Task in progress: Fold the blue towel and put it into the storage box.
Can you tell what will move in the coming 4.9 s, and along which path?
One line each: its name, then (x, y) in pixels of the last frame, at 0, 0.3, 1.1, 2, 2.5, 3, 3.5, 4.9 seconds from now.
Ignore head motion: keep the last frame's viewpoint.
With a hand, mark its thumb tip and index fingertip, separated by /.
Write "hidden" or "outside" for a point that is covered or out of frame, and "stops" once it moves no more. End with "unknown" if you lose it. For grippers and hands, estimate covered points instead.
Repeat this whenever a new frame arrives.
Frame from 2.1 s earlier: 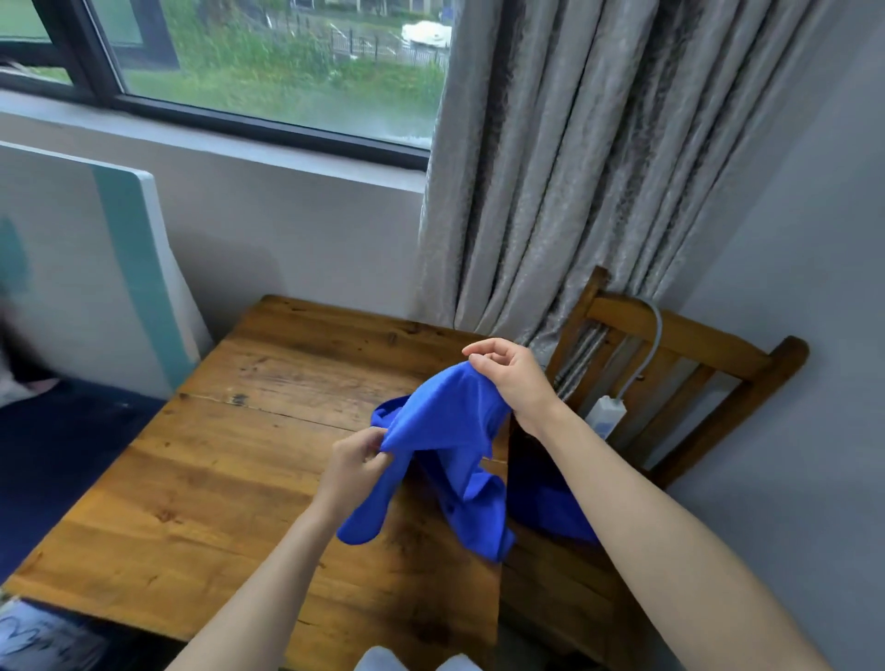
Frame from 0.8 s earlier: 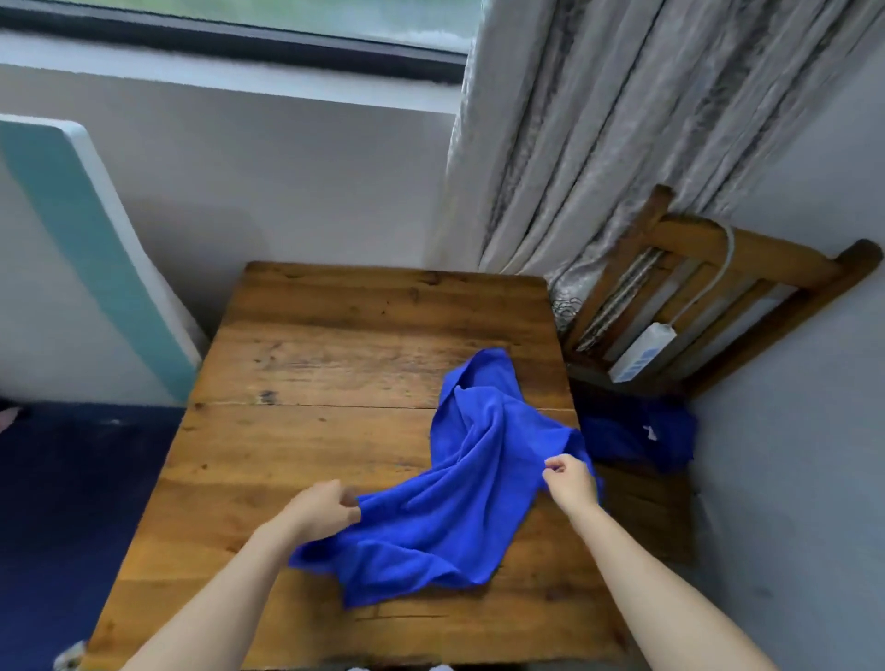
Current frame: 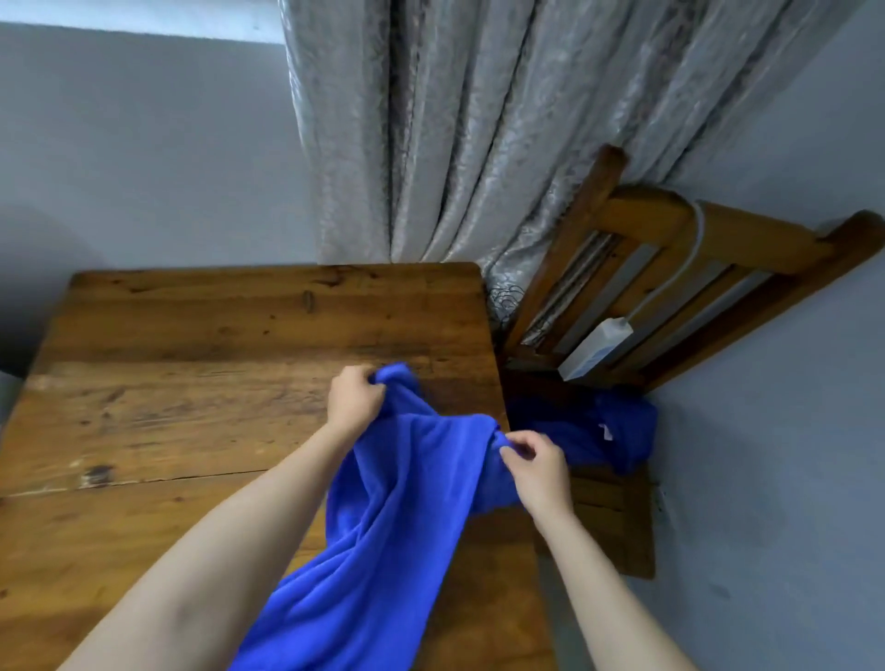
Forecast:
blue towel: (397, 512) (372, 478) (370, 436) (351, 472) (325, 527) (290, 653) (302, 612) outside
left hand: (371, 388)/(378, 381) (263, 439)/(269, 404) (280, 351)/(284, 351) (220, 652)/(203, 619) outside outside outside outside
right hand: (501, 452)/(497, 445) (499, 466)/(486, 460) (468, 348)/(470, 354) outside outside outside outside outside

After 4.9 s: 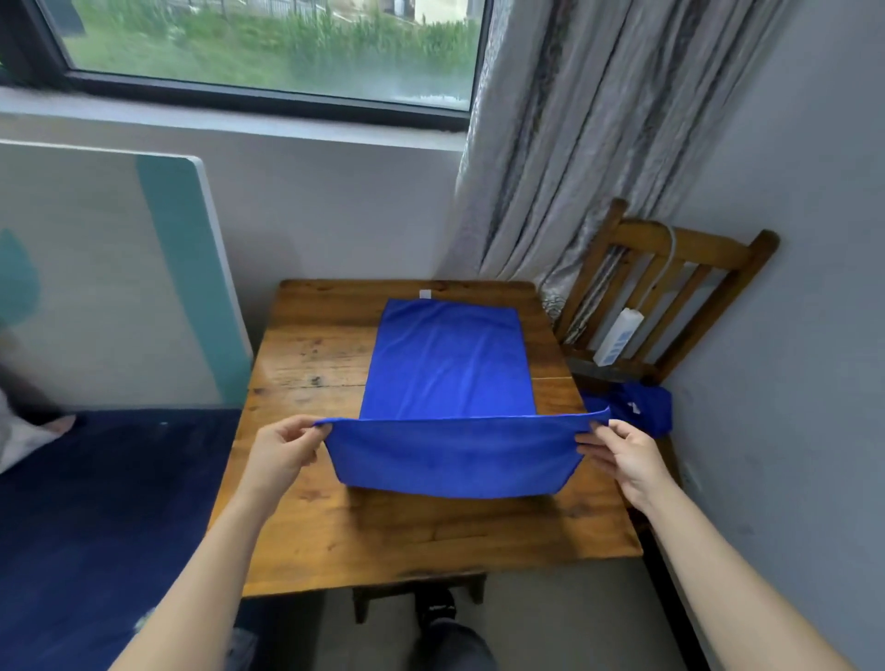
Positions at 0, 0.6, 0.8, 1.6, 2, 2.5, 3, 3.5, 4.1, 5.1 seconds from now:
blue towel: (451, 408) (456, 341) (454, 338) (451, 353) (450, 361) (449, 352) (448, 372) (449, 337) (447, 341) (448, 346)
left hand: (327, 426)/(334, 430) (372, 272)/(379, 275) (381, 266)/(387, 267) (399, 328)/(379, 309) (365, 421)/(351, 421) (370, 410)/(370, 407) (351, 423)/(341, 419) (366, 349)/(366, 335) (373, 298)/(372, 300) (374, 371)/(376, 371)
right hand: (590, 423)/(585, 424) (545, 305)/(542, 302) (535, 300)/(533, 298) (495, 333)/(496, 324) (522, 416)/(534, 415) (528, 412)/(530, 414) (553, 421)/(556, 417) (549, 349)/(542, 345) (524, 314)/(523, 319) (513, 372)/(517, 375)

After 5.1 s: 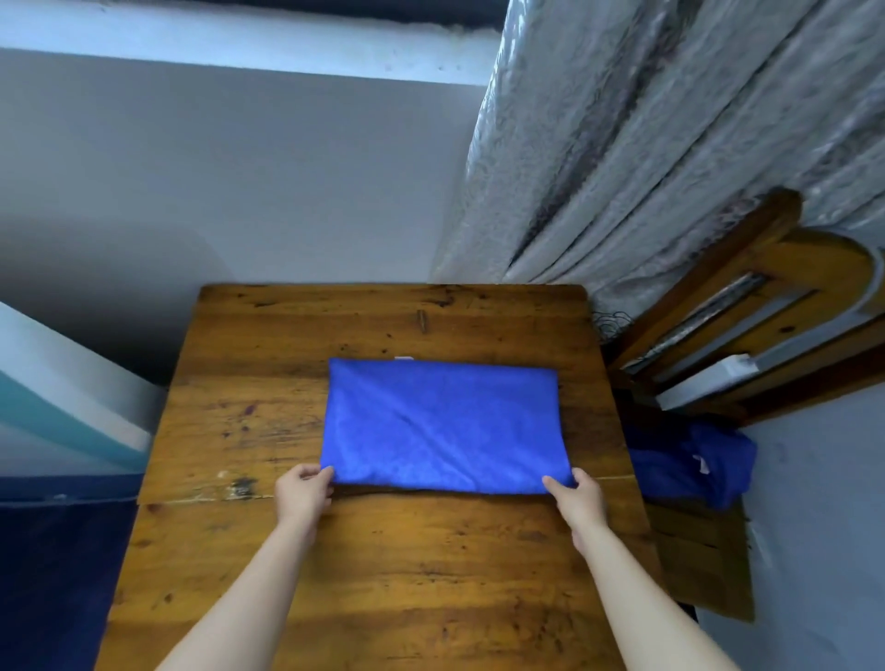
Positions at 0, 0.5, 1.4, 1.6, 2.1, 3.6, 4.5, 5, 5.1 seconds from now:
blue towel: (445, 426) (439, 441) (380, 419) (375, 437) (360, 446) (275, 625) hidden hidden hidden
left hand: (329, 471)/(330, 475) (316, 492)/(306, 478) (304, 462)/(322, 455) (302, 455)/(307, 452) (299, 504)/(283, 471) (194, 632)/(228, 597) unknown
right hand: (544, 477)/(549, 476) (549, 476)/(563, 471) (343, 448)/(356, 447) (342, 473)/(341, 477) (404, 565)/(387, 508) (369, 566)/(327, 582) unknown

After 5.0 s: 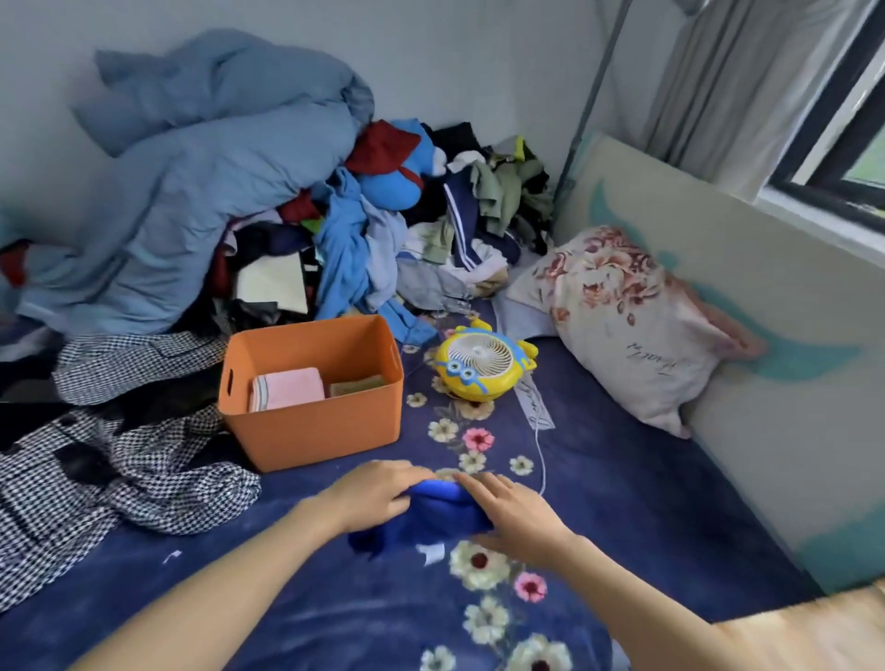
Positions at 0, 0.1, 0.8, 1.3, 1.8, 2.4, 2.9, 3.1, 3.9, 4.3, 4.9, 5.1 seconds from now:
blue towel: (426, 515) (394, 477) (335, 349) (346, 352) (349, 373) (349, 378) (349, 378) (349, 378) hidden hidden hidden hidden
left hand: (406, 487)/(439, 470) (371, 454)/(402, 439) (296, 358)/(320, 331) (324, 384)/(339, 371) (342, 395)/(346, 392) (342, 355)/(351, 347) (416, 368)/(425, 369) (483, 420)/(487, 424) unknown
right hand: (463, 539)/(450, 465) (441, 480)/(424, 438) (378, 350)/(361, 328) (375, 357)/(371, 362) (374, 383)/(375, 386) (432, 408)/(423, 382) (534, 493)/(538, 443) (627, 599)/(641, 534) unknown

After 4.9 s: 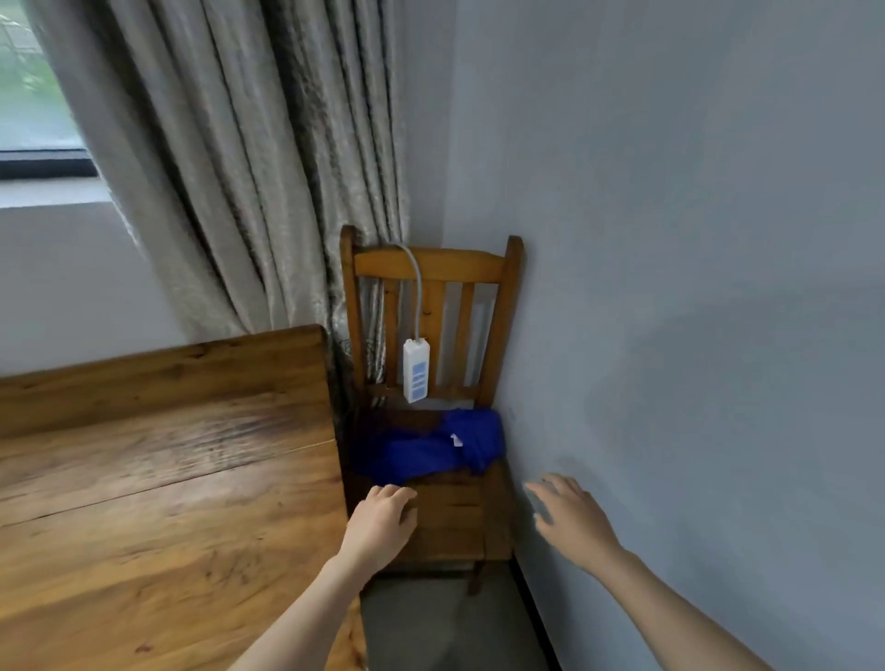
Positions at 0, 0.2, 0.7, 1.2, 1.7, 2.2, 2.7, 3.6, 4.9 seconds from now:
blue towel with pink tag: (431, 447) (431, 447) (431, 447) (430, 453) (436, 421) (240, 338) (112, 449) (55, 412) (143, 451)
left hand: (416, 501)/(420, 479) (431, 486)/(431, 468) (425, 456)/(425, 447) (418, 470)/(414, 454) (400, 408)/(403, 407) (103, 340)/(121, 329) (71, 478)/(74, 444) (81, 471)/(75, 472) (4, 617)/outside
right hand: (533, 504)/(520, 470) (520, 476)/(506, 451) (477, 456)/(471, 445) (459, 470)/(457, 462) (474, 365)/(470, 362) (351, 251)/(348, 238) (175, 301)/(148, 286) (39, 189)/(6, 166) (119, 566)/(119, 566)

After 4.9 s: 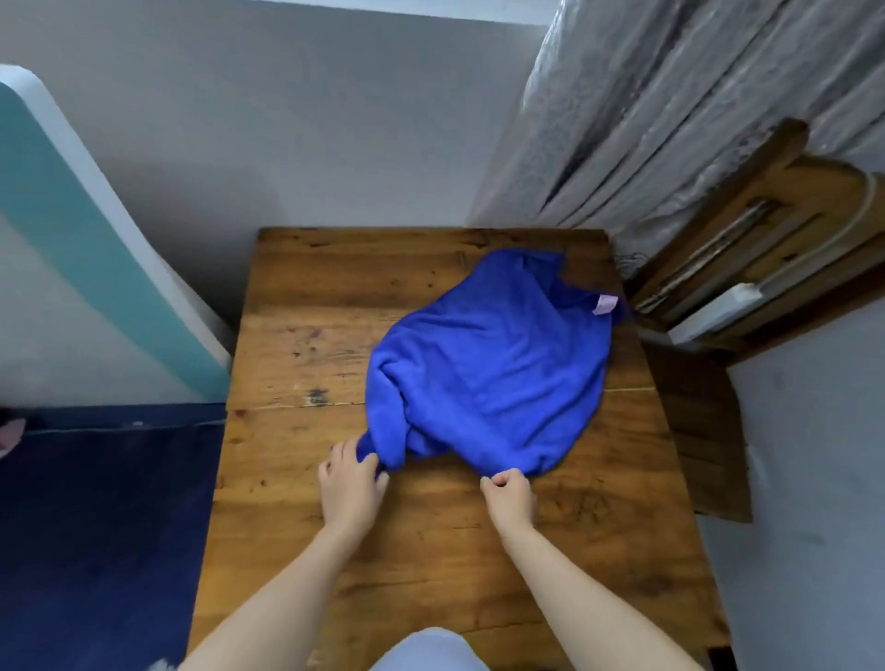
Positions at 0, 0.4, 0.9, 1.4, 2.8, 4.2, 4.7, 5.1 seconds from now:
blue towel with pink tag: (491, 367) (497, 389) (487, 418) (484, 417) (519, 613) (494, 545) (505, 473) (518, 395)
left hand: (388, 499)/(378, 491) (369, 450)/(378, 450) (309, 537)/(319, 534) (312, 539)/(322, 530) outside (299, 653)/(312, 629) (417, 431)/(414, 421) (472, 303)/(449, 278)
right hand: (484, 481)/(489, 484) (474, 486)/(469, 489) (460, 504)/(463, 512) (383, 582)/(411, 536) outside outside (599, 431)/(595, 415) (606, 317)/(613, 297)

